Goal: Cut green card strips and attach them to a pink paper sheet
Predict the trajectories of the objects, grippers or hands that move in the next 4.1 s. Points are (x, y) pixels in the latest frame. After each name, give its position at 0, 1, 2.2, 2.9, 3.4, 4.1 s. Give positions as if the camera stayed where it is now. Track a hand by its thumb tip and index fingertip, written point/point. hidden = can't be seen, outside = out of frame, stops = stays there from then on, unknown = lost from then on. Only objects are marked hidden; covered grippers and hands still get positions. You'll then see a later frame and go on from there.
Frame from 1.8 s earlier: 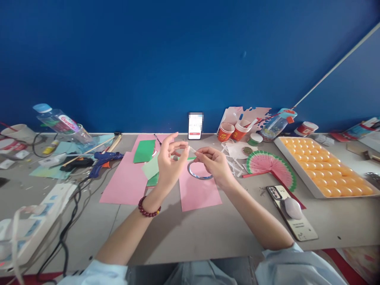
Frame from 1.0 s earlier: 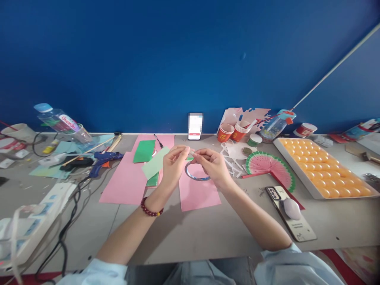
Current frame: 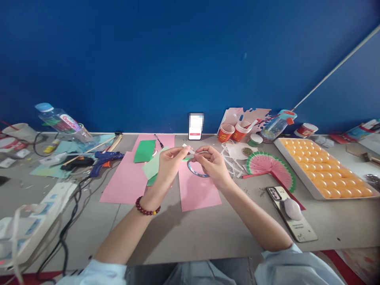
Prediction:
left hand: (191, 147)/(191, 152) (189, 147)/(188, 151) (191, 148)/(192, 153) (190, 147)/(190, 153) (191, 148)/(191, 153) (173, 138)/(175, 138)

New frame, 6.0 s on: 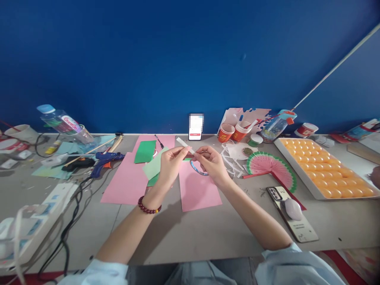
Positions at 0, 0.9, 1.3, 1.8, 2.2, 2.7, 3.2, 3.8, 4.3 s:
left hand: (191, 147)/(193, 150) (182, 142)/(180, 143) (172, 138)/(178, 137) (195, 151)/(191, 158) (194, 150)/(193, 155) (193, 149)/(193, 153) (191, 147)/(192, 151) (189, 147)/(189, 149) (196, 153)/(194, 157)

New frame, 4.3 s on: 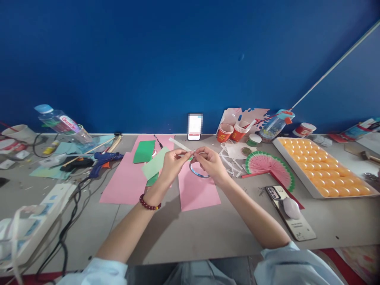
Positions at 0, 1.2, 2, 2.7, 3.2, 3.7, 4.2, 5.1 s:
light green card strip: (180, 146) (179, 142) (179, 142) (179, 142) (177, 140) (178, 139) (178, 140) (174, 138)
left hand: (195, 152)/(193, 157) (191, 148)/(190, 153) (191, 148)/(191, 151) (191, 148)/(190, 150) (192, 150)/(191, 154) (190, 148)/(191, 149) (190, 147)/(191, 149) (183, 142)/(184, 144)

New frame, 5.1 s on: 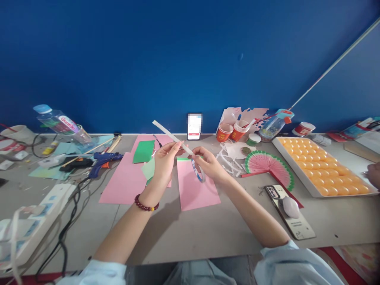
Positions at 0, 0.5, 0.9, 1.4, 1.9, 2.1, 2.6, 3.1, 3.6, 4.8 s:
light green card strip: (173, 138) (173, 137) (173, 139) (174, 140) (173, 144) (171, 146) (178, 157) (180, 158) (180, 159) hidden
roll of double-sided tape: (198, 169) (201, 169) (200, 169) (200, 168) (200, 169) (201, 169) (204, 172) (205, 173) (205, 174) hidden
left hand: (182, 142)/(184, 144) (181, 141)/(182, 143) (180, 141)/(179, 144) (180, 141)/(180, 144) (162, 134)/(162, 135) (149, 129)/(148, 131) (189, 157)/(188, 153) (189, 158)/(189, 163) (189, 159)/(189, 161) (191, 155)/(190, 157)

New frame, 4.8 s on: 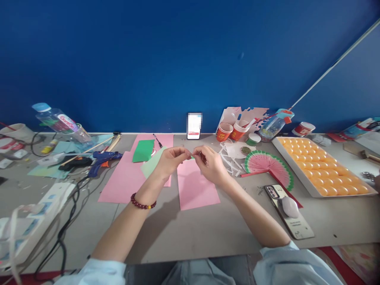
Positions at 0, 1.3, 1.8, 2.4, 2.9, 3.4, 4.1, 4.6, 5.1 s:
light green card strip: hidden (182, 146) (184, 151) (184, 149) (191, 151) (194, 153) (195, 165) (208, 145) (206, 147)
roll of double-sided tape: hidden (197, 168) (198, 166) (196, 162) (211, 148) hidden hidden (215, 149) (215, 149)
left hand: (191, 155)/(190, 157) (183, 150)/(185, 144) (191, 157)/(188, 151) (190, 156)/(189, 148) (190, 153)/(191, 152) (192, 155)/(194, 155) (192, 153)/(195, 151) (194, 158)/(194, 154) (191, 157)/(192, 149)
right hand: (197, 156)/(194, 157) (195, 157)/(196, 135) (198, 159)/(199, 133) (200, 156)/(198, 148) (212, 152)/(207, 148) (206, 149)/(203, 148) (201, 150)/(201, 154) (224, 132)/(224, 137) (223, 139)/(222, 129)

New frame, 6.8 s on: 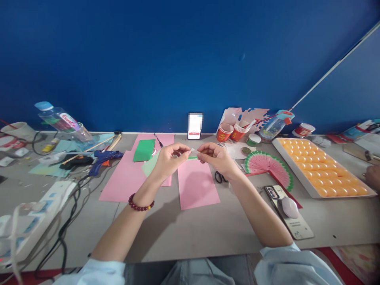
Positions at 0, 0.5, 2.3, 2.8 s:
light green card strip: (194, 150) (194, 153) (192, 139) (177, 141)
left hand: (190, 152)/(191, 152) (194, 154)/(192, 155) (180, 143)/(178, 145) (171, 138)/(170, 141)

